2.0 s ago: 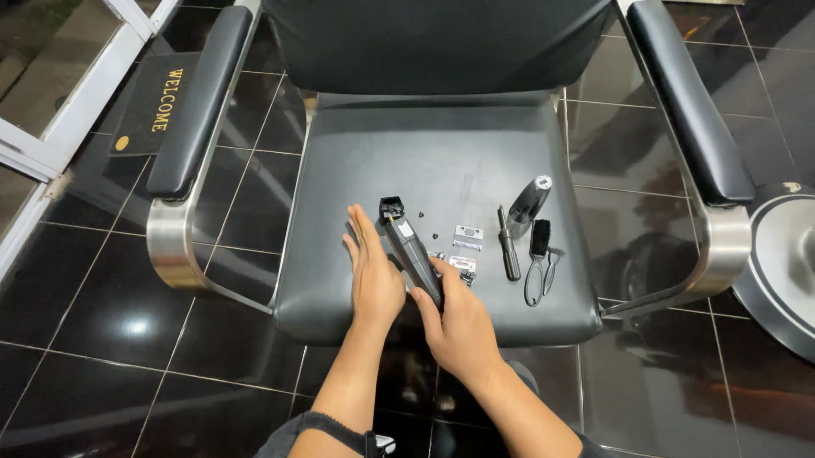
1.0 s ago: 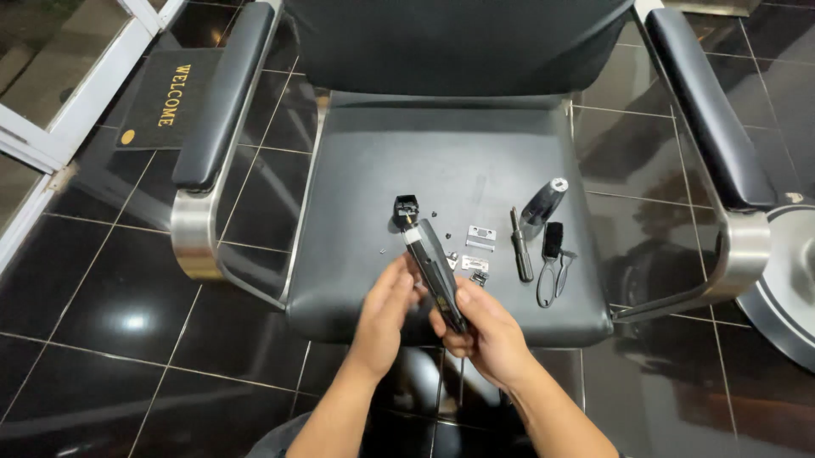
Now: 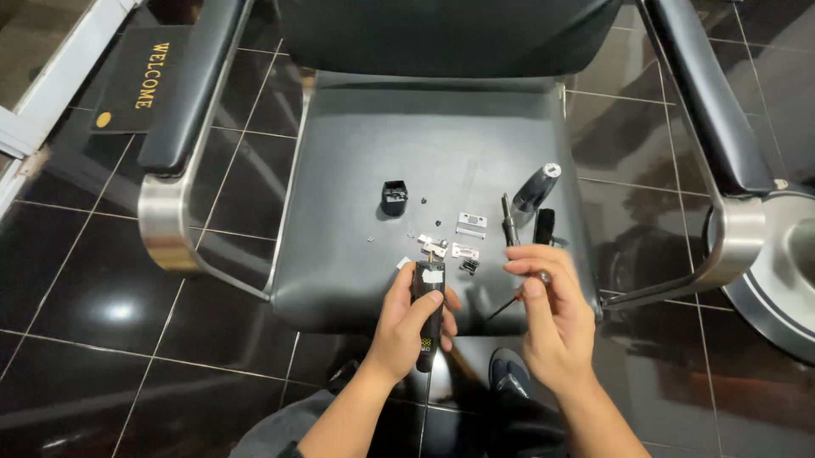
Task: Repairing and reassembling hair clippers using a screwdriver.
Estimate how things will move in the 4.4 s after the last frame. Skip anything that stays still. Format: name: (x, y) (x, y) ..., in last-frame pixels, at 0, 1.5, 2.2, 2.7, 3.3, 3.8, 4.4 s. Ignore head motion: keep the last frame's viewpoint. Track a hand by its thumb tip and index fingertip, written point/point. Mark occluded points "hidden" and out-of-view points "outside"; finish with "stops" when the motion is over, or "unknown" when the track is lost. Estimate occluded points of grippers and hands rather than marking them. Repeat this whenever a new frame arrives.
black hair clipper body: (428, 313) (440, 312) (445, 322) stops
red-handled screwdriver: (520, 295) (500, 297) (498, 290) (498, 289) stops
left hand: (436, 291)/(439, 282) (459, 300)/(455, 279) (462, 301)/(462, 296) stops
right hand: (526, 279)/(506, 268) (505, 303)/(513, 280) (495, 294)/(524, 277) (496, 292)/(522, 272) (502, 290)/(518, 271) (505, 291)/(513, 266) (502, 289)/(521, 265)

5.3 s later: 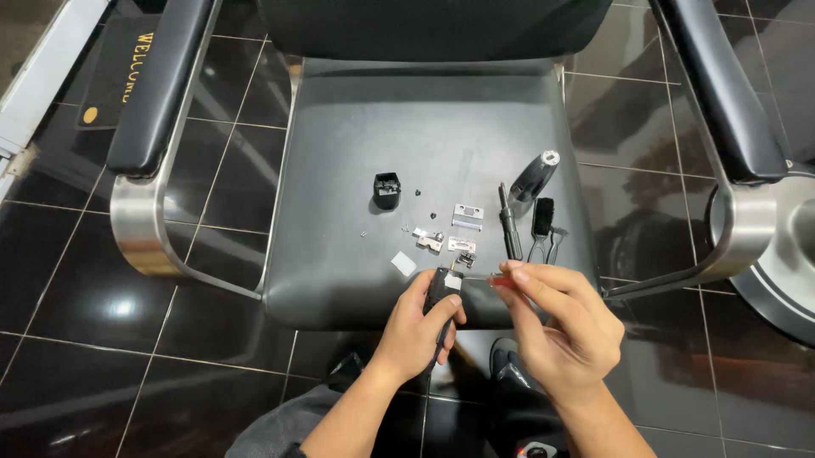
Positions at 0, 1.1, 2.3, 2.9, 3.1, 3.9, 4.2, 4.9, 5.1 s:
right hand: (504, 282)/(518, 266) (512, 282)/(515, 264) (494, 287)/(522, 275) (498, 287)/(522, 272) (498, 288)/(526, 277) (505, 280)/(525, 268) (519, 282)/(537, 261) (508, 278)/(518, 259) (502, 285)/(517, 265)

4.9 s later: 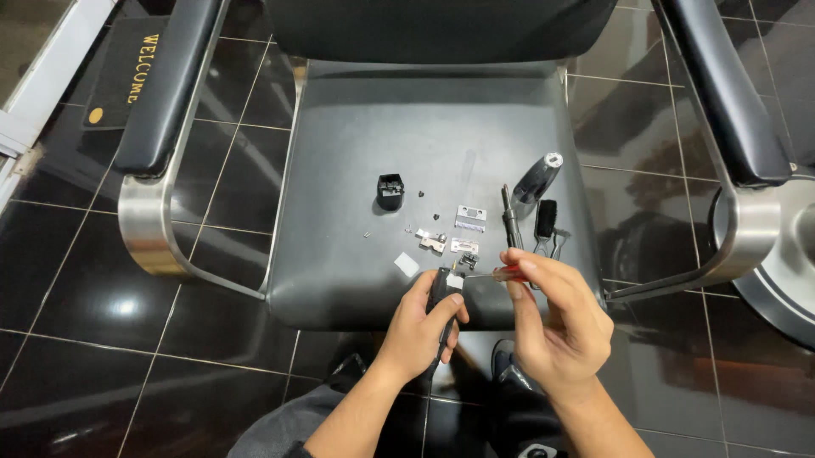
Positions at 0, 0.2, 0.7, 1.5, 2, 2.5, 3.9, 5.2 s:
left hand: (458, 296)/(461, 288) (458, 297)/(461, 290) (459, 297)/(460, 291) (461, 298)/(463, 288) (460, 298)/(462, 287) (463, 300)/(464, 285) (465, 302)/(466, 292) (423, 273)/(455, 278)

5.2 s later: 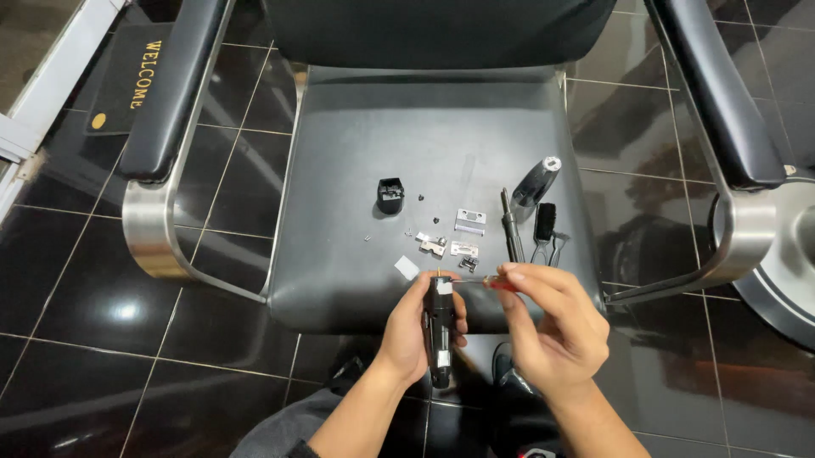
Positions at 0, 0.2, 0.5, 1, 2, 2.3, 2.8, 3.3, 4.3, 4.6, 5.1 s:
right hand: (503, 287)/(516, 271) (509, 286)/(510, 269) (487, 300)/(501, 281) (493, 300)/(502, 282) (503, 289)/(508, 273) (489, 295)/(507, 280) (505, 290)/(511, 272) (502, 289)/(519, 272) (502, 286)/(517, 271) (513, 279)/(527, 266) (516, 279)/(533, 266)

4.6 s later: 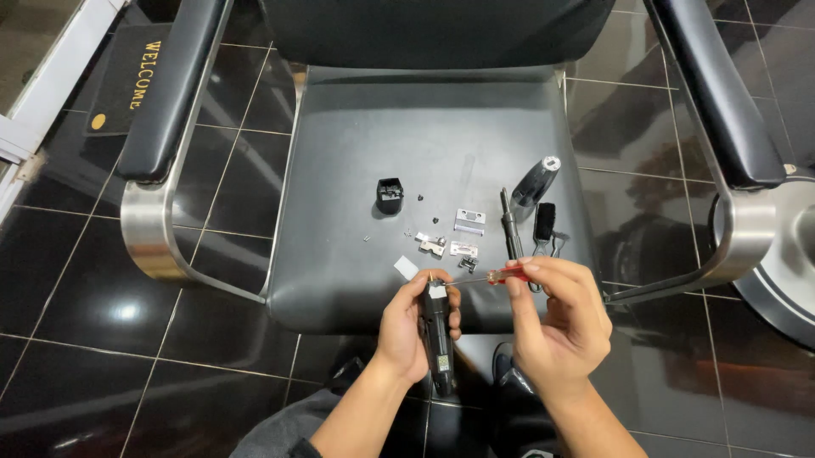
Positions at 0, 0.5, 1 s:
red-handled screwdriver: (492, 277) (491, 276) (522, 282)
right hand: (513, 279)/(527, 265) (516, 278)/(532, 265) (548, 270)/(539, 263)

